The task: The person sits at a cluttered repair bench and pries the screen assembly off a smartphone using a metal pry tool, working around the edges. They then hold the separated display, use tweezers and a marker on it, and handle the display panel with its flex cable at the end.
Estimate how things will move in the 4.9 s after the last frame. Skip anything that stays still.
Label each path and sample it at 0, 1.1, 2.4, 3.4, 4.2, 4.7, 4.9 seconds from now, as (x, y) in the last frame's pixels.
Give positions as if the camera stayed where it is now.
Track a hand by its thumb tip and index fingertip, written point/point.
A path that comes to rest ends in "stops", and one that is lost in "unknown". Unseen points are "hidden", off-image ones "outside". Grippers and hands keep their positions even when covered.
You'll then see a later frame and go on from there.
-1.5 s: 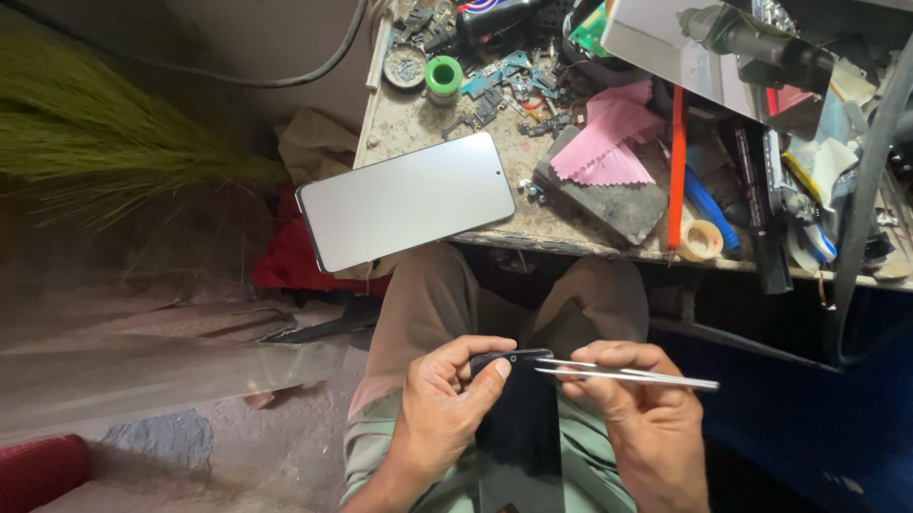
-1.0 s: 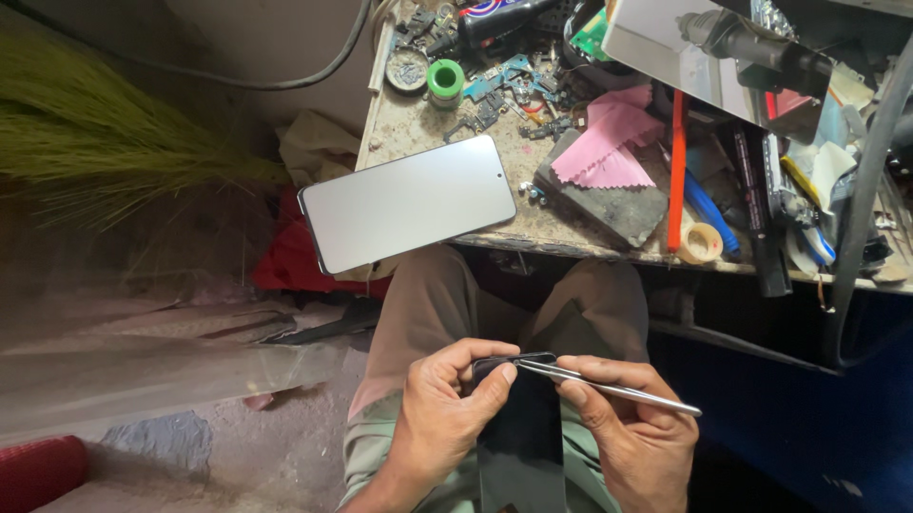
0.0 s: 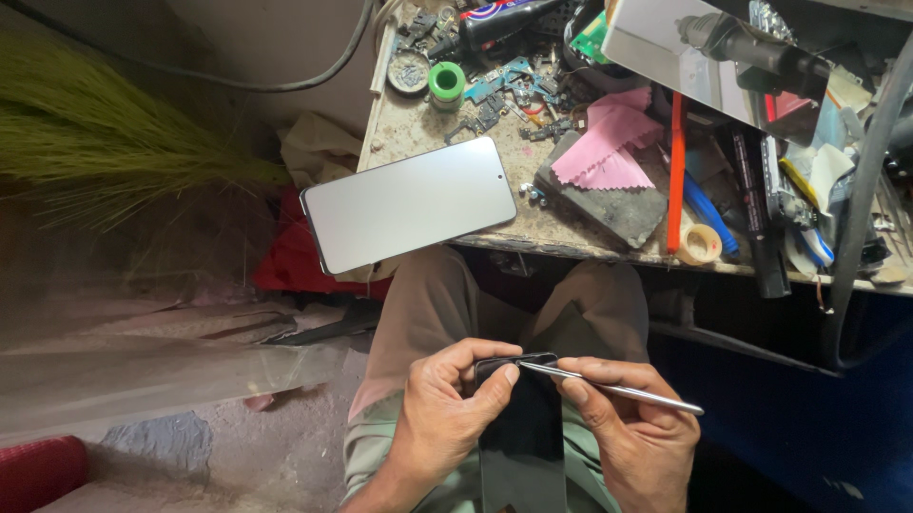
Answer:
black phone display panel with orange flex cable: (521, 436) (515, 427) (516, 431) (517, 451) stops
metal tweezers: (612, 388) (608, 380) (610, 383) (612, 403) (617, 400) (616, 405) (626, 409)
left hand: (514, 376)/(517, 356) (508, 369)/(513, 350) (511, 362)/(514, 354) (513, 378)/(515, 370) (506, 375)/(516, 368) (514, 378)/(516, 372) (514, 377)/(514, 376)
right hand: (577, 390)/(585, 369) (572, 380)/(581, 364) (574, 381)/(584, 364) (574, 400)/(586, 380) (582, 398)/(590, 383) (578, 402)/(588, 384) (589, 403)/(604, 384)

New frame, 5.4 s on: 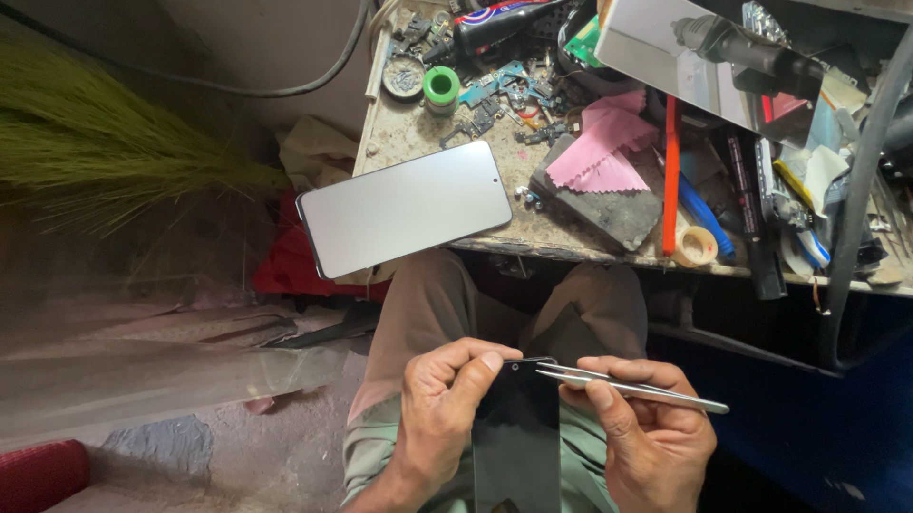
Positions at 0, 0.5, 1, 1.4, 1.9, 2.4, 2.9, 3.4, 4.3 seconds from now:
black phone display panel with orange flex cable: (516, 437) (516, 456) (440, 388) (421, 393) (416, 395) (413, 394) (404, 433) (386, 440) (382, 451)
metal tweezers: (632, 389) (633, 403) (550, 339) (511, 328) (483, 343) (485, 341) (474, 377) (461, 376) (459, 384)
left hand: (494, 360)/(514, 363) (503, 373)/(516, 372) (425, 319)/(445, 318) (408, 320)/(429, 322) (413, 320)/(418, 325) (392, 327)/(419, 330) (382, 384)/(385, 399) (358, 391)/(359, 409) (352, 400)/(352, 416)
right hand: (601, 388)/(611, 366) (601, 398)/(610, 376) (524, 340)/(534, 320) (499, 338)/(487, 338) (454, 350)/(460, 363) (464, 359)/(467, 371) (447, 381)/(447, 394) (431, 383)/(429, 399) (432, 395)/(428, 408)

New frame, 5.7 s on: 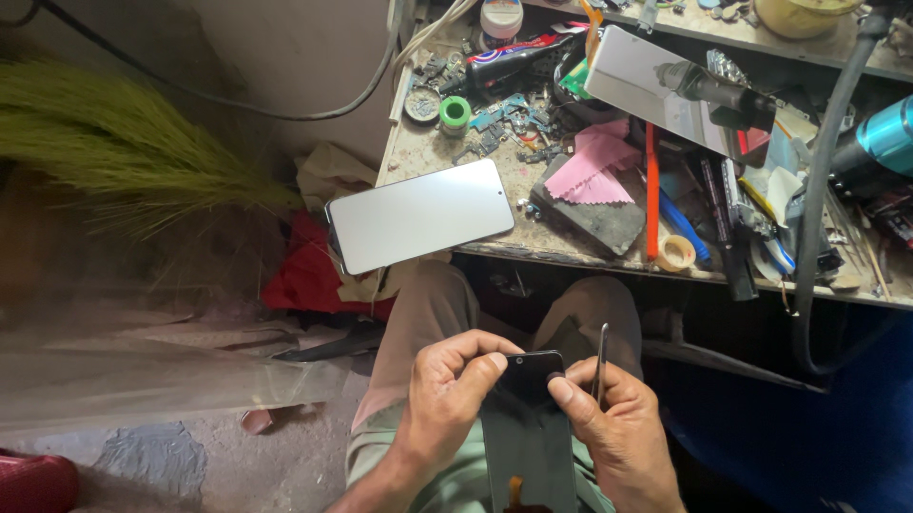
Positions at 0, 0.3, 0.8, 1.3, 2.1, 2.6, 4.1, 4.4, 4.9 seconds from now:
black phone display panel with orange flex cable: (526, 430) (526, 431) (525, 431) (523, 433) (525, 432) (527, 431) (547, 367) (540, 372) (526, 412)
metal tweezers: (598, 376) (598, 376) (597, 375) (592, 374) (593, 365) (593, 365) (650, 305) (641, 306) (679, 362)
left hand: (497, 358)/(518, 362) (516, 360)/(518, 363) (500, 354)/(521, 361) (519, 355)/(516, 362) (513, 348)/(514, 360) (488, 346)/(499, 360) (507, 364)/(506, 362) (512, 356)/(510, 347) (516, 356)/(520, 359)
right hand: (559, 386)/(561, 389) (560, 386)/(560, 391) (559, 385)/(560, 390) (555, 383)/(559, 390) (559, 377)/(565, 389) (560, 375)/(566, 389) (596, 313)/(600, 311) (589, 320)/(593, 320) (692, 347)/(630, 347)

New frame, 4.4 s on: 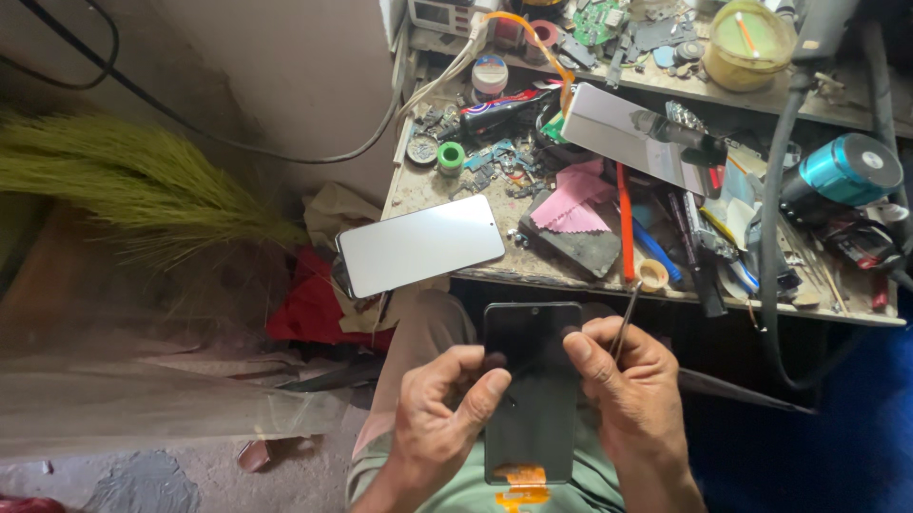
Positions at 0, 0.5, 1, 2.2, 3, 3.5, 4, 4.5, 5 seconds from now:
black phone display panel with orange flex cable: (531, 393) (519, 434) (519, 439) (522, 438) (521, 436) (538, 400) (530, 423) (530, 442) (531, 441)
metal tweezers: (622, 331) (659, 382) (617, 387) (611, 391) (617, 386) (661, 362) (632, 384) (620, 400) (616, 399)
left hand: (504, 378)/(503, 370) (509, 380)/(513, 383) (510, 389)/(513, 383) (514, 395)/(514, 389) (515, 392)/(508, 348) (534, 344)/(531, 317) (522, 364)/(520, 337) (516, 383)/(518, 361) (514, 384)/(519, 360)
right hand: (576, 344)/(579, 344) (670, 367)/(614, 369) (578, 390)/(588, 368) (574, 391)/(582, 371) (581, 385)/(588, 367) (603, 353)/(625, 333) (586, 376)/(598, 359) (579, 396)/(588, 378) (576, 395)/(582, 380)

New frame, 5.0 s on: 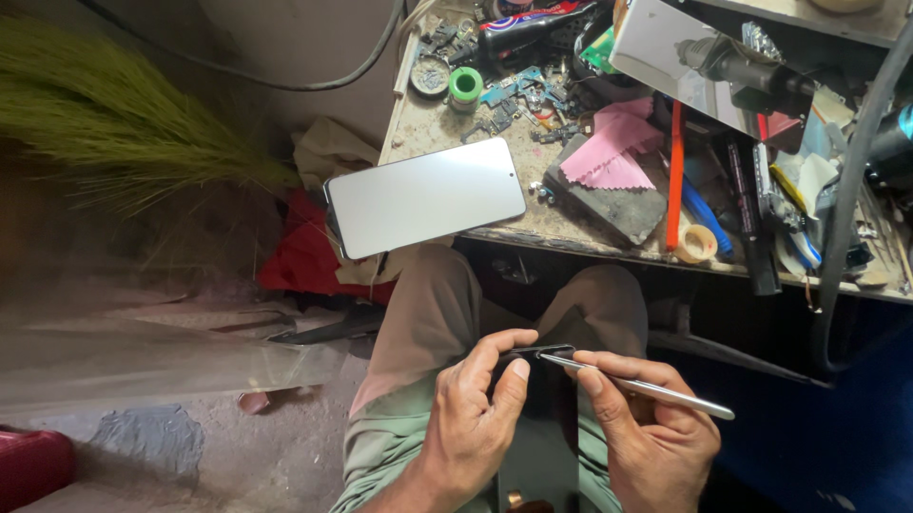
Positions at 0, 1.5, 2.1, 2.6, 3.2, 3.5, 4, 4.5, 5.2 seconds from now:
black phone display panel with orange flex cable: (538, 427) (539, 429) (536, 430) (536, 428) (534, 427) (534, 426) (532, 426) (531, 426) (553, 328)
metal tweezers: (636, 385) (635, 388) (635, 388) (637, 389) (635, 388) (636, 386) (636, 387) (637, 384) (642, 343)
left hand: (523, 364)/(529, 336) (538, 363)/(536, 350) (531, 364)/(534, 353) (525, 362)/(534, 351) (531, 353)/(532, 355) (506, 346)/(530, 352) (529, 355)/(531, 356) (524, 356)/(527, 356) (472, 223)/(527, 207)
right hand: (590, 378)/(598, 361) (589, 382)/(598, 365) (590, 383)/(600, 365) (591, 381)/(602, 364) (588, 382)/(601, 364) (591, 382)/(603, 362) (589, 382)/(601, 364) (597, 382)/(609, 361) (602, 345)/(601, 330)

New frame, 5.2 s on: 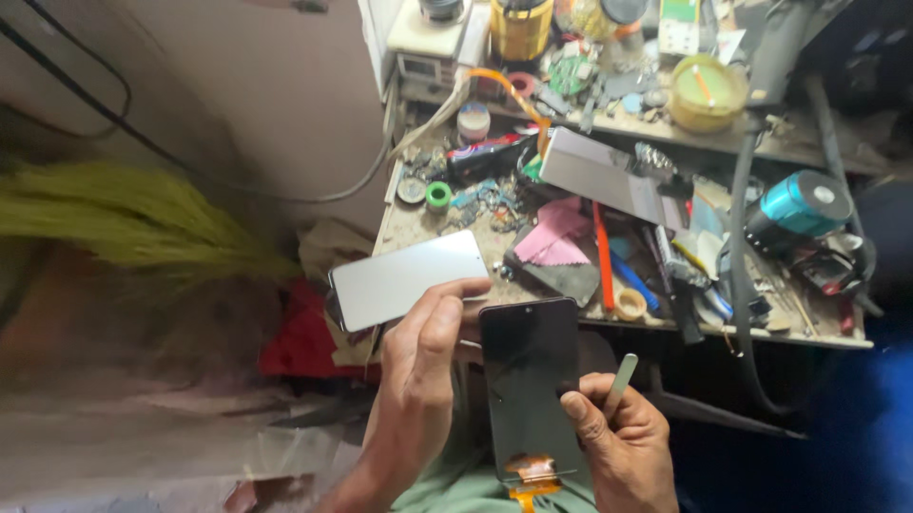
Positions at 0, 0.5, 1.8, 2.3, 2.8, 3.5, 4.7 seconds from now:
black phone display panel with orange flex cable: (532, 392) (532, 384) (530, 391) (529, 393) (529, 395) (525, 404) (528, 473)
metal tweezers: (612, 400) (614, 397) (610, 405) (610, 406) (609, 408) (604, 414) (607, 420)
left hand: (442, 300)/(487, 285) (463, 306)/(476, 299) (512, 318)/(512, 316) (518, 316)/(515, 319) (516, 315)/(508, 326) (505, 323)/(503, 331) (508, 422)/(513, 397)
right hand: (576, 405)/(575, 391) (577, 401)/(576, 389) (568, 405)/(568, 397) (569, 406)/(573, 394) (566, 409)/(573, 399) (561, 414)/(567, 404) (620, 420)/(599, 405)

